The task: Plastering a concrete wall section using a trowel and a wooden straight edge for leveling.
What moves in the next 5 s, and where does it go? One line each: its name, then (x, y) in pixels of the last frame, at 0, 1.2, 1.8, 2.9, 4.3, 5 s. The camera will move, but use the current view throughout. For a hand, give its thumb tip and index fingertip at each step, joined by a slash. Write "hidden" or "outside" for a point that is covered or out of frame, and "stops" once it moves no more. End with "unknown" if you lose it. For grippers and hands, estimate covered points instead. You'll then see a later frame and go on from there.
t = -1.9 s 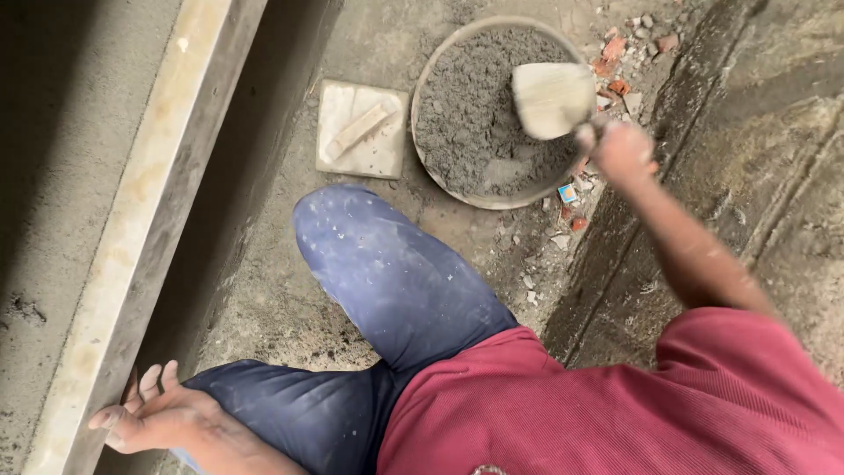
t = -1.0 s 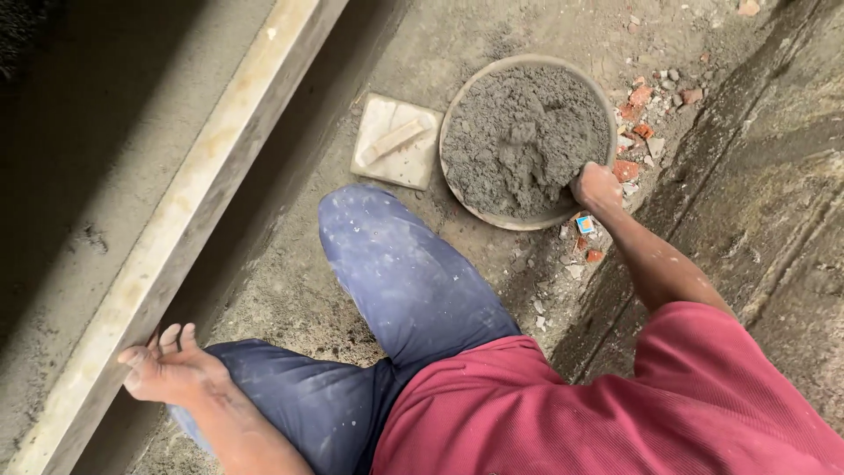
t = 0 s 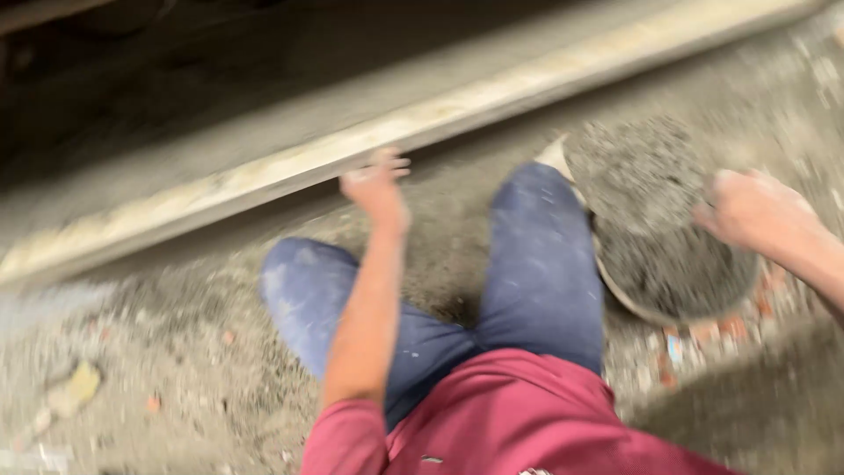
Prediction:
steel trowel with orange handle: (670, 193) (159, 24) outside (68, 117) (138, 174) (332, 46)
left hand: (385, 149)/(374, 154) (389, 102)/(384, 132) (378, 94)/(378, 118) (390, 77)/(396, 114) (383, 104)/(383, 116) (390, 91)/(387, 131)
right hand: (696, 211)/(720, 201) (201, 37)/(259, 22) outside (111, 98)/(136, 94) (172, 178)/(162, 165) (348, 68)/(354, 52)

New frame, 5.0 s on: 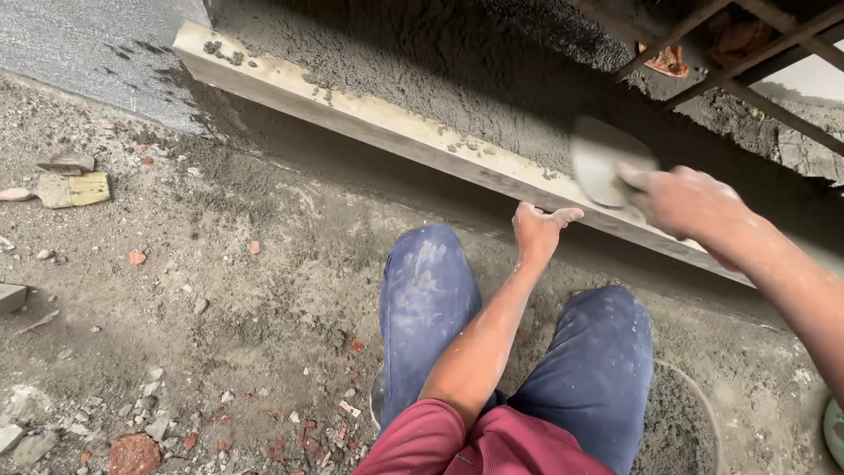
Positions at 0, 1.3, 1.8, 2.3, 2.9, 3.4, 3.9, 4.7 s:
steel trowel with orange handle: (617, 168) (414, 8) (532, 77) (632, 148) (429, 14) (351, 2) outside outside
left hand: (581, 210)/(548, 229) (581, 213)/(551, 232) (582, 213)/(552, 229) (579, 211)/(546, 224) (593, 211)/(560, 233) (599, 208)/(560, 215) (600, 204)/(560, 208) (599, 204)/(567, 214)
right hand: (624, 190)/(619, 181) (455, 36)/(437, 7) (560, 109)/(539, 81) (642, 180)/(638, 151) (453, 45)/(439, 15) (381, 31)/(382, 40) outside outside

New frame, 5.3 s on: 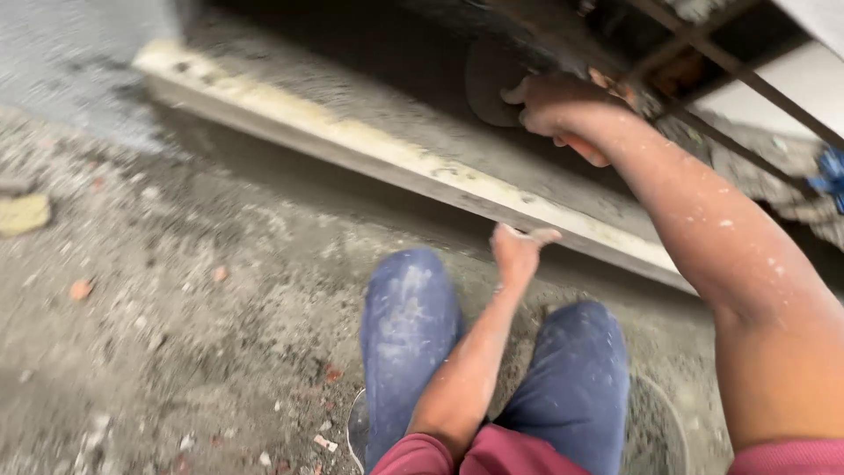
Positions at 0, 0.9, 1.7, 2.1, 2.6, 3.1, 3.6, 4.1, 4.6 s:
steel trowel with orange handle: (504, 90) (434, 143) (646, 294) (634, 439) (613, 444) stops
square white plastering float: (565, 308) (565, 308) (565, 308) (565, 308) (573, 346) (671, 338) (673, 255) (566, 215) (450, 152)
left hand: (561, 230)/(537, 226) (522, 235)/(515, 234) (500, 234)/(482, 234) (504, 238)/(493, 244) (490, 236)/(468, 231) (489, 234)/(467, 228) (492, 226)/(466, 226) (503, 220)/(486, 229) (503, 225)/(483, 209)
right hand: (538, 118)/(506, 91) (479, 174)/(445, 161) (637, 319)/(656, 301) (619, 446)/(634, 444) (550, 352)/(548, 339) (630, 348)/(637, 351) (649, 272)/(674, 253) (578, 231)/(569, 198) (444, 141)/(460, 108)

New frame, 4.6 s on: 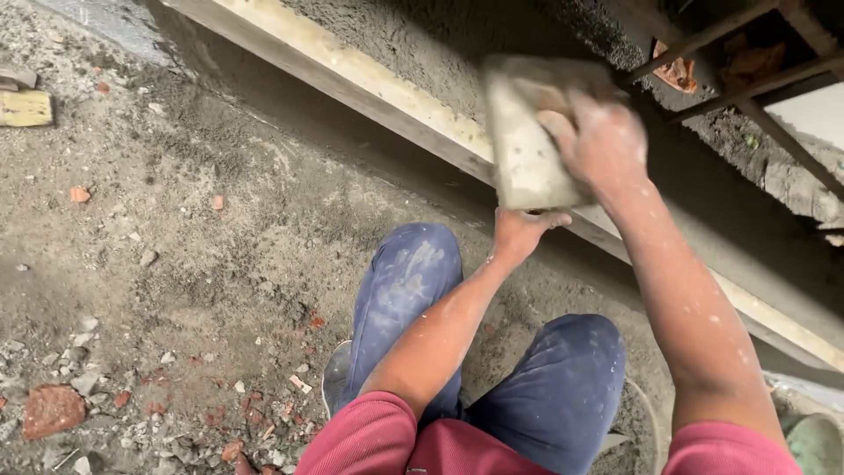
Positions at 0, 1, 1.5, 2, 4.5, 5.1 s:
square white plastering float: (547, 132) (543, 102) (482, 145) (570, 110) (522, 72) outside
left hand: (568, 218)/(550, 198) (577, 217)/(540, 219) (564, 201)/(552, 194) (585, 215)/(542, 226) (572, 185)/(551, 172) (591, 173)/(565, 201)
right hand: (538, 120)/(561, 89) (545, 92)/(574, 93) (477, 143)/(488, 86) (577, 75)/(583, 39) (512, 80)/outside outside

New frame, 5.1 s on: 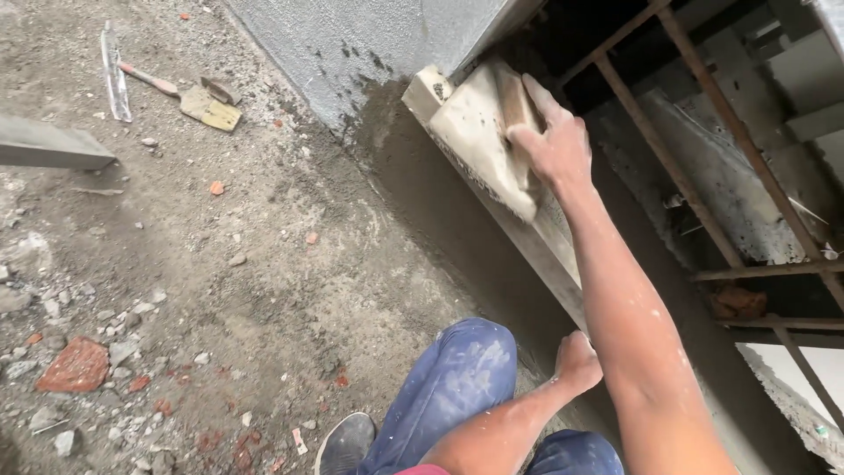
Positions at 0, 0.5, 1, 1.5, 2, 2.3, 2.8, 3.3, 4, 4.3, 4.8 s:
square white plastering float: (491, 136) (542, 179) (494, 131) (517, 165) (488, 139) (518, 122) (510, 148) (550, 199) (625, 296) (569, 305) (713, 455)
left hand: (624, 349)/(594, 365) (621, 356)/(595, 363) (626, 353)/(606, 356) (626, 369)/(601, 371) (625, 354)/(609, 357) (626, 353)/(597, 366) (629, 360)/(609, 364) (598, 373)/(574, 375) (607, 386)/(584, 383) (582, 372)/(577, 368) (595, 373)/(588, 371)
right hand: (516, 138)/(532, 74) (557, 174)/(589, 144) (516, 129)/(550, 74) (533, 159)/(559, 117) (514, 137)/(545, 85) (535, 111)/(567, 68) (536, 145)/(562, 94) (567, 194)/(587, 183) (640, 299)/(673, 273) (585, 305)/(597, 286) (724, 455)/(751, 437)

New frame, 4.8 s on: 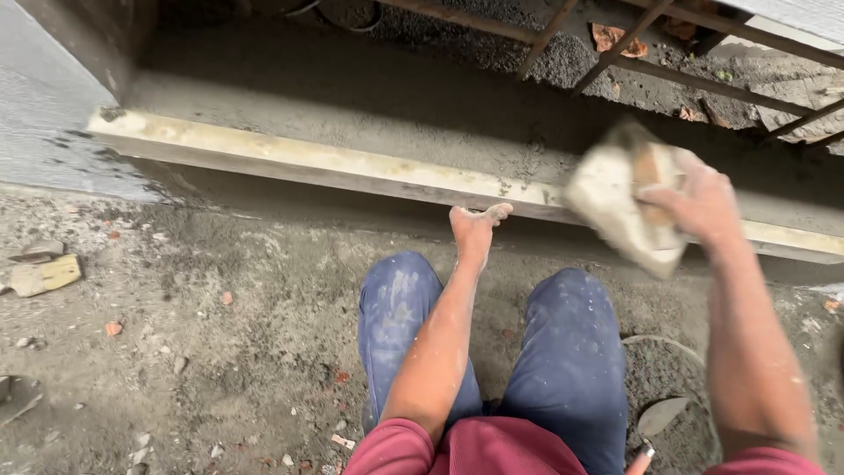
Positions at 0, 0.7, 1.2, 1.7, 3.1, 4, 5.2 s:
square white plastering float: (633, 198) (555, 152) (574, 175) (478, 145) (559, 173) (374, 126) (278, 84)
left hand: (506, 205)/(502, 206) (495, 202)/(468, 206) (501, 200)/(474, 206) (487, 201)/(482, 206) (499, 193)/(481, 208) (498, 192)/(473, 191) (502, 194)/(484, 214)
right hand: (638, 193)/(659, 155) (558, 152)/(573, 100) (579, 173)/(590, 129) (489, 141)/(517, 123) (561, 170)/(571, 126) (383, 126)/(380, 59) (273, 63)/(288, 42)

